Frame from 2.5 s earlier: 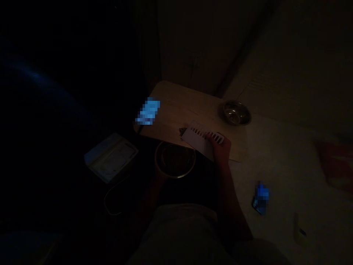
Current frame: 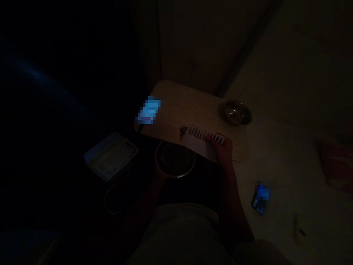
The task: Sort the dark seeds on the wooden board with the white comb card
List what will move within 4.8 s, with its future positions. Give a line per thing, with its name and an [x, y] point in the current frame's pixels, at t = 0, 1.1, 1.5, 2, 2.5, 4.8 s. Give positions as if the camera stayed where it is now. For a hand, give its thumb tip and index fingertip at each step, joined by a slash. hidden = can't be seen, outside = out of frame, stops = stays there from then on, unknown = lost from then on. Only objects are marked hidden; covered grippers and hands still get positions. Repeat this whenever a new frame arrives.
right hand: [206, 137]/[210, 141] [208, 136]/[210, 139] [210, 135]/[212, 138] [206, 135]/[209, 138] [210, 135]/[211, 137] [199, 139]/[201, 141]

